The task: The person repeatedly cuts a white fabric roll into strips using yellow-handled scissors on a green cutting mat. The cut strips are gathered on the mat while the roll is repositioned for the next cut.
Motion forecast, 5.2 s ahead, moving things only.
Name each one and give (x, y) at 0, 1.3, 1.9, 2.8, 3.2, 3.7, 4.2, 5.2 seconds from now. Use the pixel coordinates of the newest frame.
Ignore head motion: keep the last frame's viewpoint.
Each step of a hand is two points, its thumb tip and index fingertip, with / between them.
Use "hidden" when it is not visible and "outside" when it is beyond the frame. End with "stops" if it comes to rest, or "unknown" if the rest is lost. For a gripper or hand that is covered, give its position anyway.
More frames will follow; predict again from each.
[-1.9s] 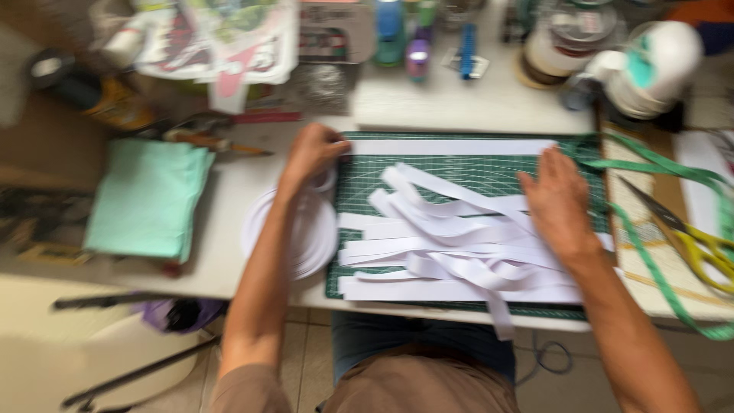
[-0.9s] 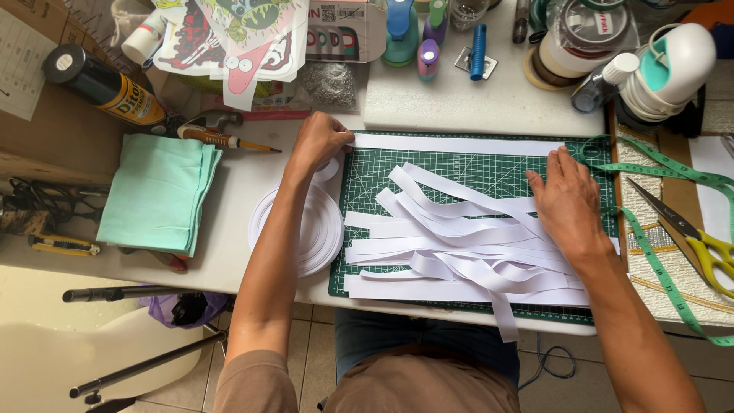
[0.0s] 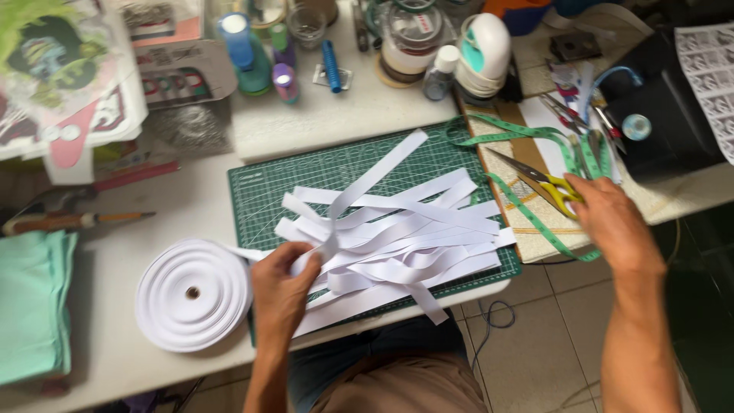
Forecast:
yellow-handled scissors: (548, 184) (363, 314) (365, 311) (370, 308) (506, 197) (542, 184) stops
white fabric ribbon roll: (193, 294) (148, 322) (148, 321) (149, 320) (155, 313) (161, 311) (188, 305) (186, 301)
white fabric strip: hidden hidden hidden (332, 212) (332, 212) (332, 212) (375, 232) (355, 233)
left hand: (318, 255)/(315, 252) (271, 287)/(277, 283) (271, 287)/(278, 285) (269, 287)/(275, 285) (245, 273)/(253, 267) (248, 267)/(255, 254) (272, 254)/(274, 238) (256, 232)/(253, 229)
right hand: (573, 207)/(570, 177) (339, 373)/(329, 342) (342, 366)/(341, 342) (347, 363)/(349, 344) (499, 224)/(509, 205) (482, 203)/(482, 186) (340, 247)/(340, 230) (434, 169)/(436, 163)

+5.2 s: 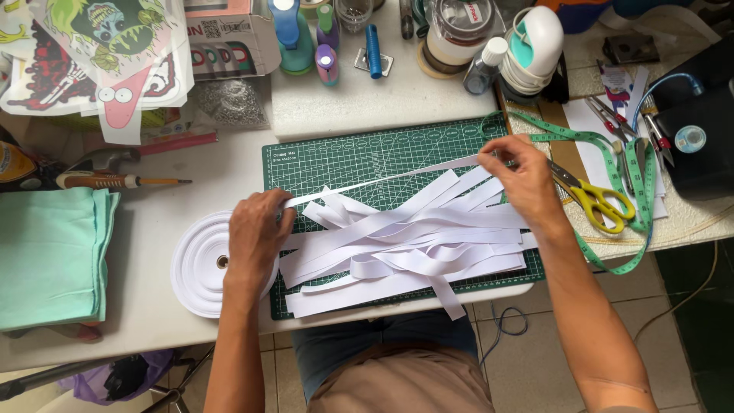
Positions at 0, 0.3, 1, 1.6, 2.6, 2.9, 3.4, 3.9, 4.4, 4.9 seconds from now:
white fabric ribbon roll: (222, 263) (222, 259) (190, 257) (191, 249) (196, 241) (185, 247) (183, 247) (185, 245) stops
left hand: (291, 205)/(288, 202) (260, 210)/(259, 204) (280, 187)/(270, 191) (286, 154)/(281, 152) (277, 153)/(271, 150) (263, 158)/(261, 157) (257, 148)/(256, 146) (262, 146)/(259, 147) stops
right hand: (475, 160)/(477, 154) (462, 166)/(461, 161) (468, 157)/(470, 152) (430, 164)/(445, 133) (440, 155)/(456, 128) (434, 155)/(446, 129) (434, 155)/(446, 132) (435, 153)/(447, 130) (436, 152)/(447, 130) (438, 152)/(444, 136)

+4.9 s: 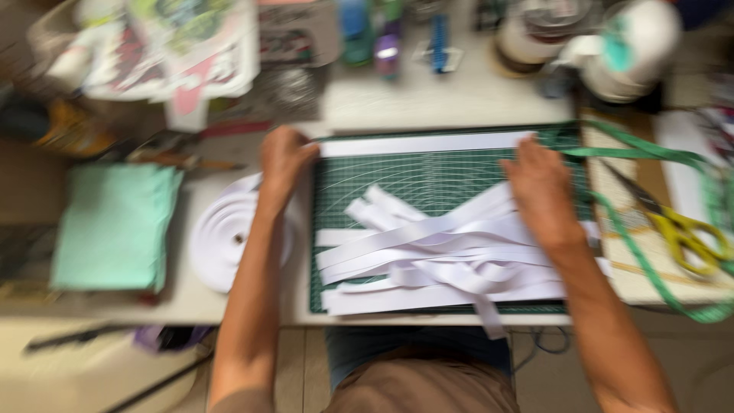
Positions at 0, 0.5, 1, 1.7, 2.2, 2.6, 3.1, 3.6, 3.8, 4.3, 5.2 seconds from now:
yellow-handled scissors: (663, 221) (663, 221) (667, 222) (442, 332) (427, 293) (424, 285) (423, 283) (422, 278) (422, 277) (501, 250) (675, 209)
white fabric ribbon roll: (240, 237) (263, 250) (240, 256) (229, 261) (224, 264) (222, 267) (224, 266) (227, 264) (226, 264) (234, 260) (224, 268)
left hand: (320, 145)/(315, 147) (359, 170)/(355, 170) (387, 256)/(389, 254) (354, 247)/(359, 244) (363, 257)/(367, 251) (355, 253)/(359, 247) (353, 250)/(356, 242) (349, 241)/(353, 238) (350, 242)/(352, 240) (338, 233)/(343, 230) (293, 211)/(302, 203)
right hand: (501, 166)/(511, 149) (570, 194)/(575, 163) (676, 261)/(686, 234) (433, 398)/(416, 348) (405, 356)/(397, 317) (397, 347)/(398, 309) (398, 338)/(398, 311) (402, 330)/(403, 307) (402, 330)/(403, 307) (485, 280)/(490, 255) (649, 218)/(656, 197)

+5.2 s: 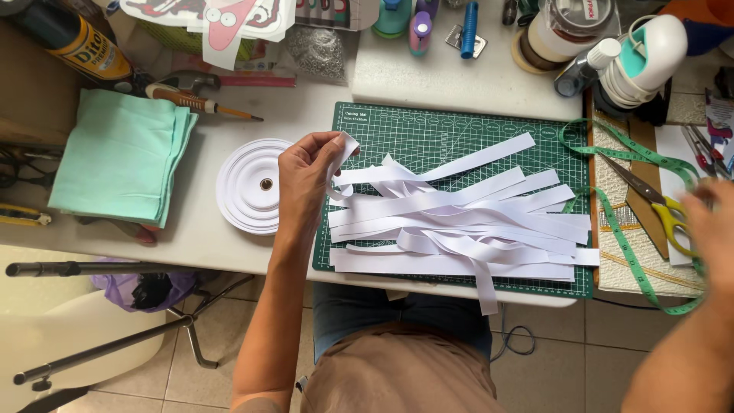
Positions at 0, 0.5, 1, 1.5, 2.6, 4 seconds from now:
white fabric ribbon roll: (265, 185) (279, 188) (271, 184) (298, 178) (275, 193) (276, 190)
white fabric strip: (442, 171) (451, 179) (475, 209) (492, 221) stops
left hand: (341, 139)/(348, 136) (334, 139)/(339, 131) (386, 140)/(390, 128) (447, 178)/(448, 148) (321, 150)/(322, 153) (359, 100)/(344, 100)
right hand: (654, 197)/(662, 180) (461, 188)/(440, 174) (499, 229)/(496, 208) (476, 163)/(473, 160) (576, 164)/(578, 159) (532, 145)/(551, 124)

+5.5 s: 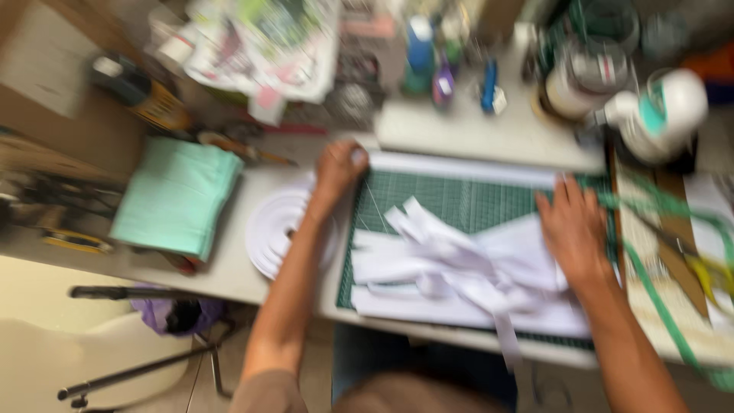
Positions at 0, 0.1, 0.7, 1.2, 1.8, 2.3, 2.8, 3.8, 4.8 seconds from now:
yellow-handled scissors: (686, 255) (686, 255) (686, 255) (686, 255) (718, 272) (457, 345) (446, 312) (447, 312) (648, 284)
white fabric ribbon roll: (291, 233) (284, 236) (283, 244) (348, 243) (309, 240) (306, 235) (299, 237) (300, 234) (311, 229)
left hand: (377, 148)/(371, 137) (367, 143)/(361, 133) (374, 159)/(364, 151) (451, 210)/(444, 205) (425, 228)/(423, 228) (411, 236)/(413, 236) (408, 249)/(408, 243) (406, 248)/(409, 242) (392, 228)/(394, 225)
right hand: (542, 206)/(549, 184) (539, 203)/(548, 188) (635, 267)/(641, 242) outside (723, 298)/outside (456, 389)/(439, 348) (437, 349)/(423, 317) (429, 343)/(426, 315) (645, 305)/(666, 278)

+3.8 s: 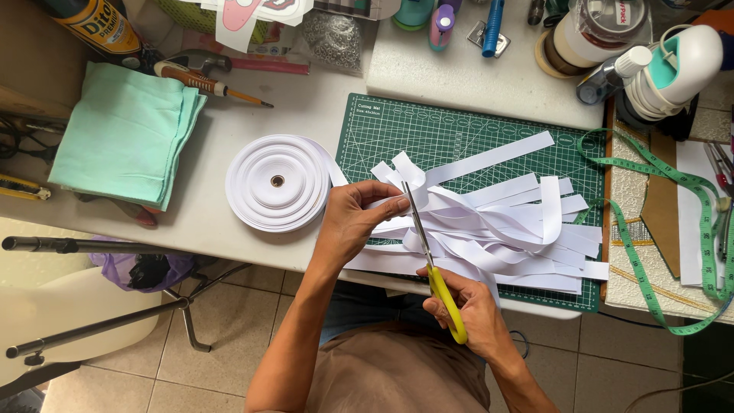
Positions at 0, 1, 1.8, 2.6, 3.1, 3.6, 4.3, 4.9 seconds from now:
yellow-handled scissors: (434, 271) (633, 245) (684, 244) stops
white fabric ribbon roll: (278, 181) (291, 176) (278, 186) (249, 192) (265, 189) (300, 186) (296, 193) (304, 189)
white fabric strip: (476, 162) (476, 162) (469, 160) (514, 240) (544, 209) stops
left hand: (401, 201)/(404, 195) (387, 178)/(387, 175) (377, 186)/(379, 183) (376, 194)/(379, 186) (428, 218)/(426, 200) (414, 194)/(398, 194) (417, 110)/(411, 108) (424, 110)/(414, 110)
right hand: (421, 303)/(417, 274) (640, 266)/(664, 240) (521, 184)/(515, 162) (557, 244)/(554, 240) (435, 233)/(433, 206) (522, 209)/(519, 206) (583, 150)/(606, 131) (549, 160)/(574, 135)

